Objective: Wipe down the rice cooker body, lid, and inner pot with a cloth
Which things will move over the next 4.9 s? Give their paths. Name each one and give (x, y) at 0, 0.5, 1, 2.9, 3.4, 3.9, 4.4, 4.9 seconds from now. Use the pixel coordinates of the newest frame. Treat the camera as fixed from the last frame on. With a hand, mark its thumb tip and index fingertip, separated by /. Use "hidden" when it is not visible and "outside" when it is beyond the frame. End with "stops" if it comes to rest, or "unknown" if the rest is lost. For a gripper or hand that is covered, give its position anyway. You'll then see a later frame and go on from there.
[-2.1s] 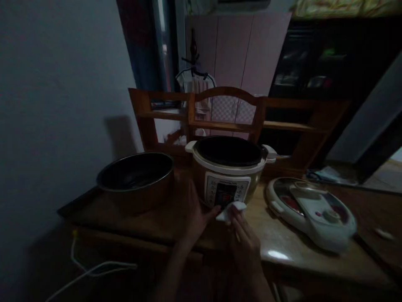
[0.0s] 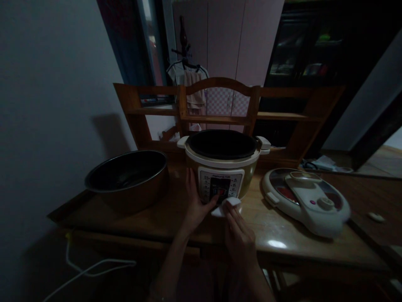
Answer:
white cleaning wipe: (227, 206) (228, 206) (228, 206) (238, 210) (251, 173) (240, 190) (230, 174) (231, 177)
left hand: (218, 195)/(193, 170) (218, 194)/(192, 171) (219, 194)/(191, 171) (231, 203)/(233, 182) (201, 191)/(192, 182) (201, 194)/(191, 183) (201, 191)/(192, 184) (203, 189)/(192, 182)

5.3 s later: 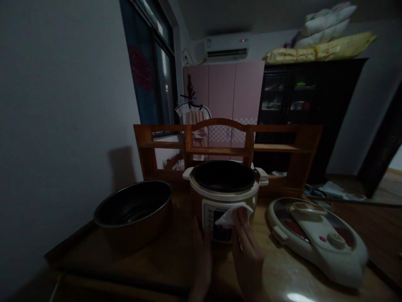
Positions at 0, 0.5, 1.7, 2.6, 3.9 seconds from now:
white cleaning wipe: (234, 215) (234, 215) (237, 205) (239, 236) (244, 217)
right hand: (237, 234)/(237, 216) (237, 236)/(237, 219) (238, 220)/(238, 202) (238, 247)/(242, 233) (246, 234)/(245, 213)

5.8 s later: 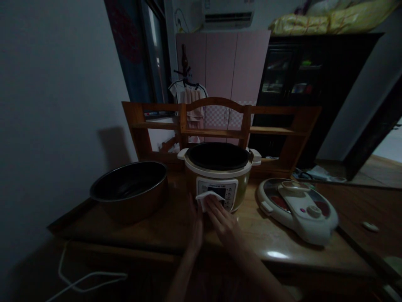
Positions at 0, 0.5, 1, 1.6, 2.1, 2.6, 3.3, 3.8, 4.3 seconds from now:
white cleaning wipe: (209, 200) (218, 208) (227, 220) (239, 237) (254, 233) (256, 227) (257, 231) (259, 226) (265, 225)
right hand: (216, 219)/(205, 204) (229, 226)/(216, 215) unknown

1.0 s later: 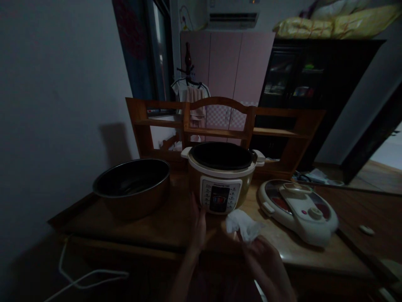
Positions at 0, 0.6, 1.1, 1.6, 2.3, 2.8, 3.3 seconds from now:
white cleaning wipe: (231, 220) (242, 237) (257, 233) (259, 228) (260, 231) (263, 227) (268, 226)

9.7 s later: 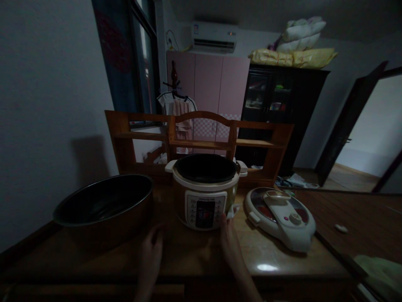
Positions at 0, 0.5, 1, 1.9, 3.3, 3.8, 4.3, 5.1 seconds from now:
white cleaning wipe: hidden (239, 188) (240, 189) (238, 190) (236, 205) (235, 206) (233, 208) (237, 202)

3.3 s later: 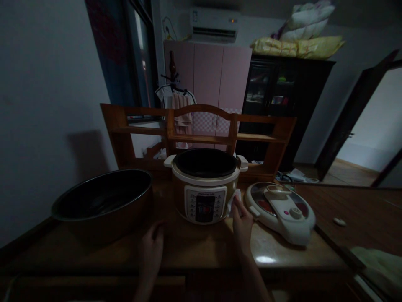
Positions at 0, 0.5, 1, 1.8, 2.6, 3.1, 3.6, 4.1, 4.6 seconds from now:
white cleaning wipe: (236, 200) (235, 201) (233, 202) (237, 197) (234, 198) (238, 192) (234, 190) (234, 208) (237, 196)
right hand: (235, 204)/(236, 195) (228, 210)/(236, 196) (238, 209)/(242, 196) (226, 203)/(237, 191) (234, 207)/(236, 194) (236, 197)/(239, 186) (225, 204)/(232, 186) (227, 212)/(233, 202) (230, 203)/(238, 191)

